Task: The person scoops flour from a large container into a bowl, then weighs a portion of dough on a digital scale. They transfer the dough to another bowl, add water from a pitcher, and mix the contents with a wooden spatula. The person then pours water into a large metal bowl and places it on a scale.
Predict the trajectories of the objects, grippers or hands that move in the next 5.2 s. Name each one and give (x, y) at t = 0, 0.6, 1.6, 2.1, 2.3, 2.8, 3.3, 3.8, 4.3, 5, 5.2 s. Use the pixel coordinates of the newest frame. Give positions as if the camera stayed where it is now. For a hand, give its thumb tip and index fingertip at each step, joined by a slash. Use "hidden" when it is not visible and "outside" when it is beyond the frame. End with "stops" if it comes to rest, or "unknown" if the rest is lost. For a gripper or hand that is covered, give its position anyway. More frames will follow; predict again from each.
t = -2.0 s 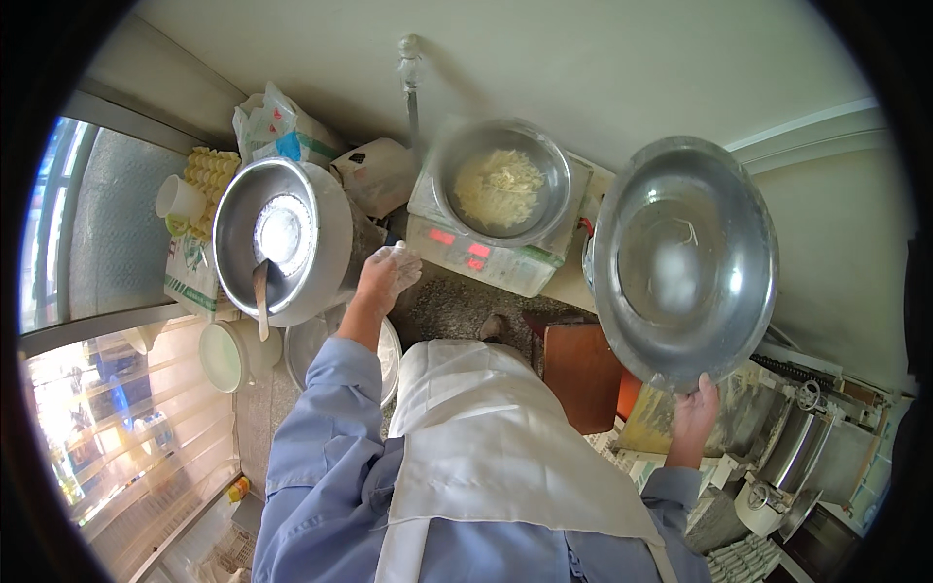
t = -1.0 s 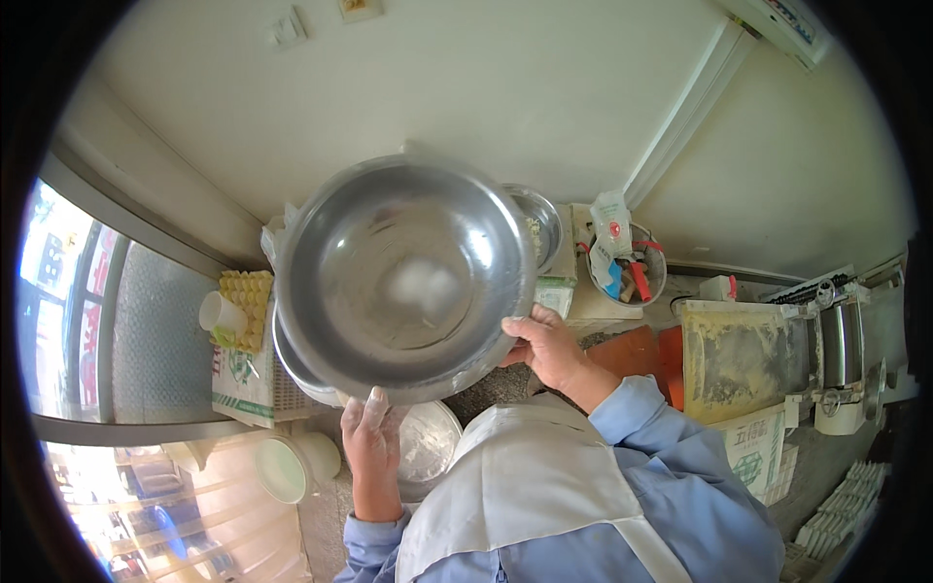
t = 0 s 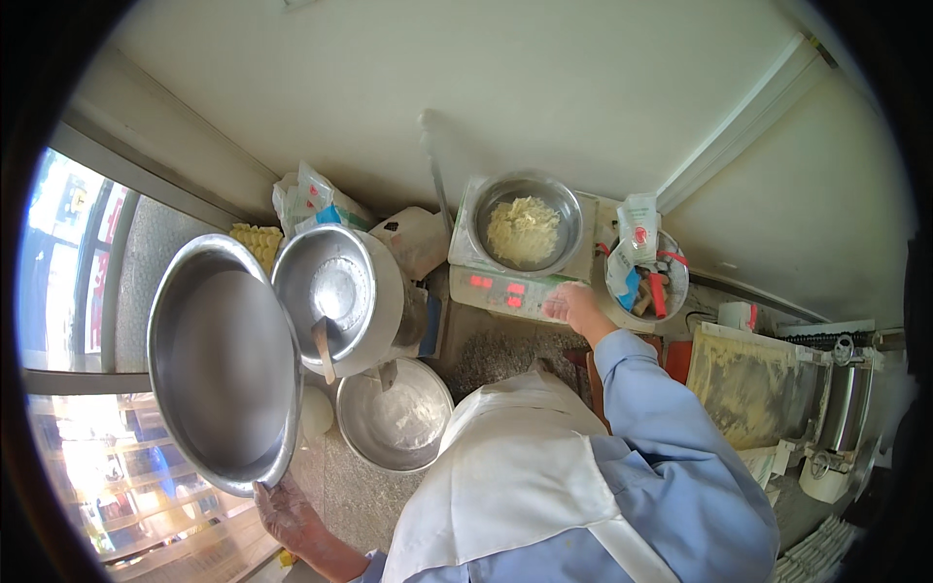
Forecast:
large steel basin: (224, 361) (220, 398) (201, 315) (232, 256) (242, 255) (257, 283) (239, 332) (223, 416) (213, 507) (236, 561) (234, 560)
small steel bowl of yellow dough: (525, 224) (518, 224) (552, 302) (634, 409) (642, 410) (635, 396) (627, 401) stops
left hand: (253, 484)/(256, 465) (253, 506)/(266, 482) (213, 423)/(221, 406) (221, 374)/(239, 351) (229, 376)/(247, 356) (266, 401)/(266, 395) (269, 434)/(274, 424) (275, 492)/(275, 473) (267, 553)/(266, 549) outside outside
right hand: (558, 286)/(555, 288) (558, 270)/(553, 270) (591, 355)/(588, 349) (620, 449)/(620, 440) (624, 449)/(623, 443) (625, 432)/(624, 430) (612, 428)/(617, 425) (598, 380)/(603, 377) (525, 400)/(532, 396) (496, 412)/(500, 408) (496, 397)/(506, 400)

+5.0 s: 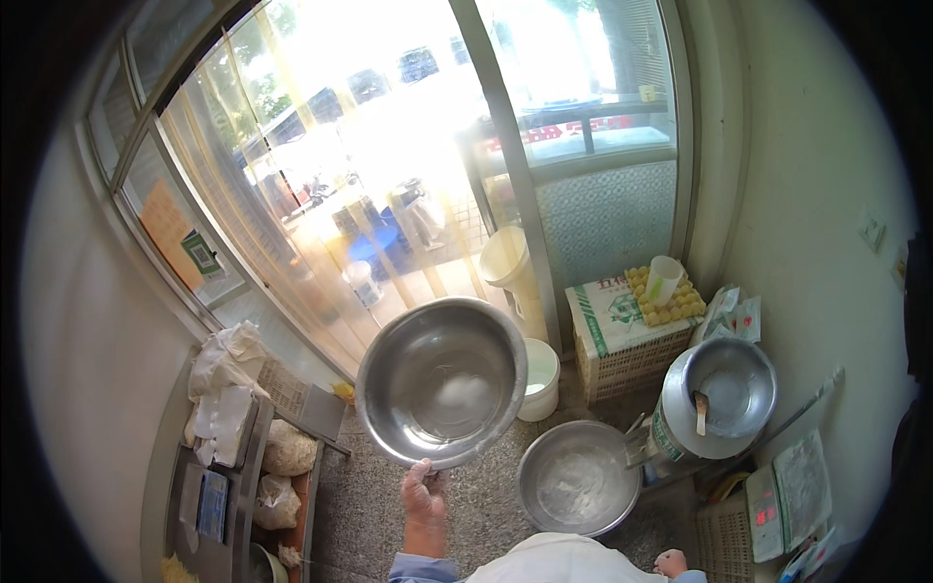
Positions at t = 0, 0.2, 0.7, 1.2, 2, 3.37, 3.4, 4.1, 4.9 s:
large steel basin: (442, 383) (445, 382) (479, 372) (502, 363) (566, 391) (444, 341) (444, 339) (437, 343) (435, 380)
white plastic pitcher with green handle: (663, 278) (663, 278) (663, 278) (663, 278) (663, 278) (663, 278) (663, 278) (662, 272) (527, 359)
left hand: (425, 463)/(422, 459) (430, 462)/(426, 460) (458, 449)/(455, 444) (448, 427)/(452, 421) (497, 446)/(508, 444) (398, 358)/(404, 356) (400, 354)/(405, 352) (403, 351)/(406, 353) (398, 384)/(400, 385)
right hand: (652, 564)/(654, 565) (666, 558)/(666, 566) (681, 563)/(679, 567) (594, 455)/(589, 449) (614, 455)/(611, 451) (618, 329)/(618, 334) (628, 324)/(629, 328) (668, 283)/(664, 292) (531, 364)/(539, 373)

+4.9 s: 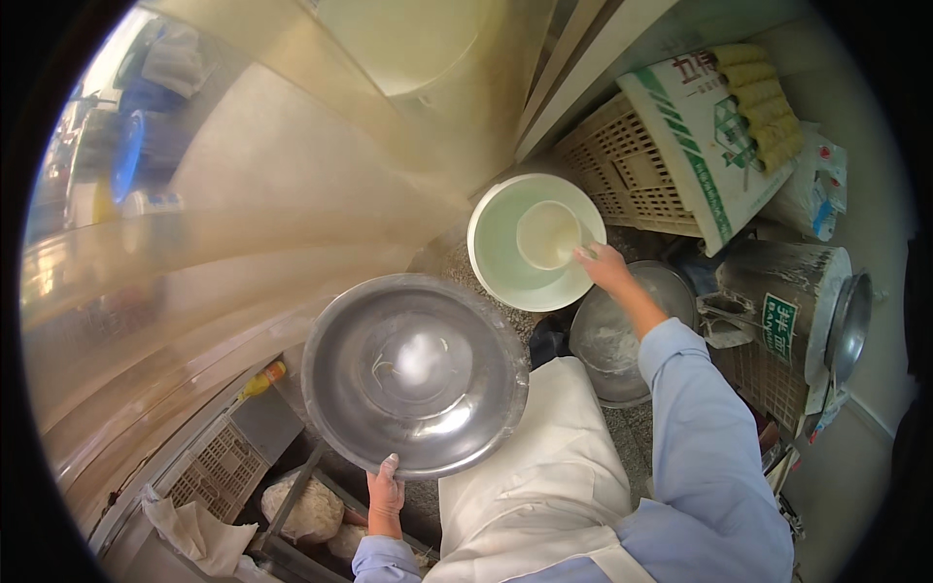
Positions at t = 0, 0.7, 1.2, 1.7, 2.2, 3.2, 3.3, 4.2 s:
large steel basin: (415, 376) (435, 346) (439, 336) (448, 328) (454, 324) (479, 308) stops
white plastic pitcher with green handle: (551, 236) (539, 231) (511, 239) (539, 230) (555, 269) (556, 285) (553, 286) (514, 299)
left hand: (393, 458)/(384, 439) (412, 415)/(404, 401) (418, 405)/(411, 392) (425, 396)/(419, 384) (434, 396)/(430, 389) (451, 377)/(449, 369) (452, 376)/(449, 368) (456, 373)/(456, 366)
right hand: (572, 251)/(582, 253) (522, 252)/(533, 248) (523, 243)/(532, 234) (575, 245)/(573, 240) (599, 272)/(602, 271) (588, 297)/(608, 288) (583, 300)/(602, 291) (504, 332)/(517, 318)

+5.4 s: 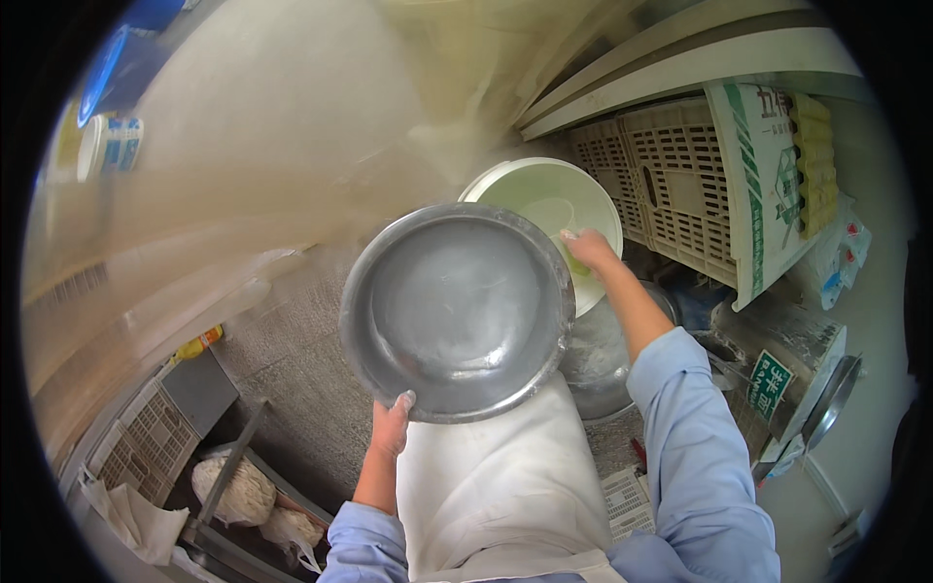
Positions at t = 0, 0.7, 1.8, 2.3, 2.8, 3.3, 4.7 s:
white plastic pitcher with green handle: (551, 226) (526, 230) (621, 238) (615, 327) (542, 351) (503, 363) (541, 363)
left hand: (409, 396)/(398, 378) (406, 403)/(393, 382) (406, 389)/(398, 379) (415, 381)/(408, 370) (421, 380)/(418, 366) stops
right hand: (559, 233)/(572, 244) (533, 216)/(543, 224) (655, 290)/(646, 270) (681, 382)/(663, 353) (601, 375)/(608, 397) (539, 382)/(561, 373) (578, 381)/(604, 351)

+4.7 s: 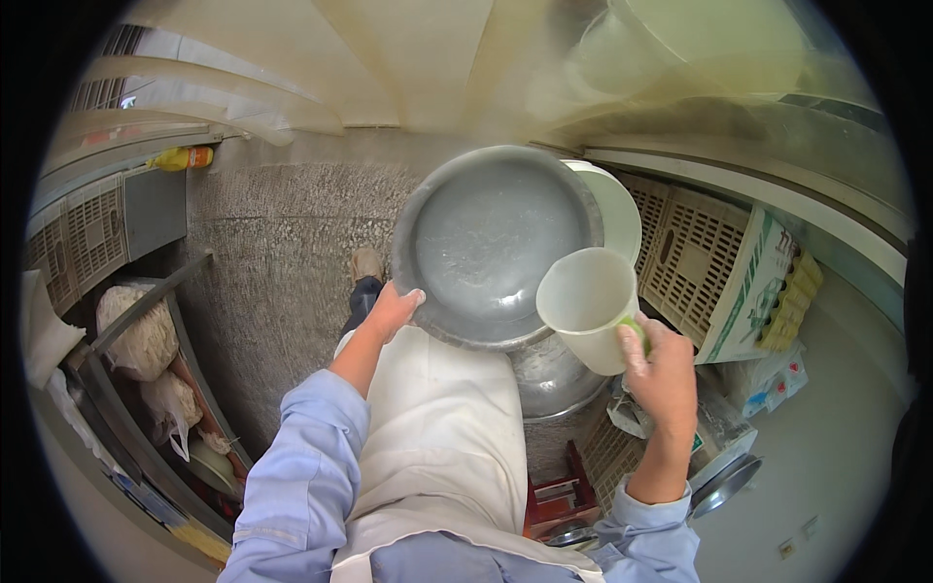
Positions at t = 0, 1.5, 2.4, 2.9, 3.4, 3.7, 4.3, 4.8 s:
large steel basin: (496, 248) (462, 257) (467, 247) (485, 245) (495, 248) stops
white plastic pitcher with green handle: (592, 309) (542, 221) (625, 250) (628, 301) (616, 320) (613, 319) (623, 322) (600, 308)
left hand: (423, 295)/(420, 281) (399, 305)/(390, 285) (393, 295)/(385, 281) (408, 293)/(400, 284) (421, 295)/(416, 279) stops
right hand: (624, 330)/(637, 323) (548, 216)/(548, 232) (634, 297)/(631, 283) (662, 348)/(662, 349) (629, 352)/(642, 344) (615, 349)/(630, 344) (579, 346)/(595, 347) (633, 361)/(648, 344)

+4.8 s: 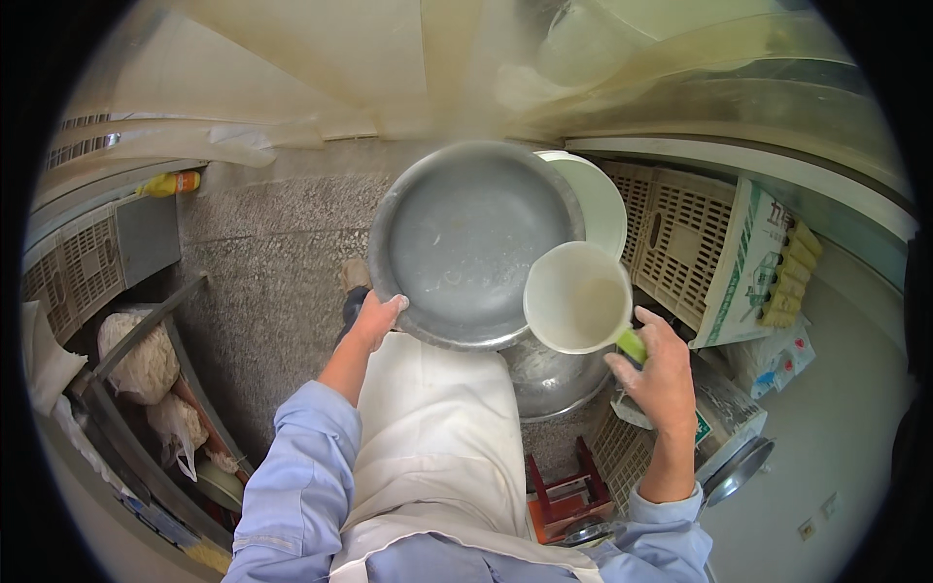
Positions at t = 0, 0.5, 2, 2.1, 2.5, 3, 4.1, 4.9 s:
large steel basin: (475, 245) (468, 245) (533, 370) (539, 401) (535, 505) (567, 567) (666, 542) (697, 503)
white plastic pitcher with green handle: (579, 297) (600, 245) (665, 384) (670, 432) (614, 555) outside (671, 557) (692, 522)
left hand: (404, 299)/(401, 286) (399, 300)/(393, 289) (381, 412)/(392, 363) (387, 434)/(405, 384) (445, 525)/(463, 499) (548, 574)/(556, 562) (670, 539)/(672, 531) (710, 494)/(709, 484)
right hand: (619, 352)/(635, 332) (618, 284)/(627, 263) (648, 440)/(666, 431) (638, 486)/(651, 490) (576, 576)/(585, 579) outside (647, 572)/(652, 572) (676, 538)/(677, 541)

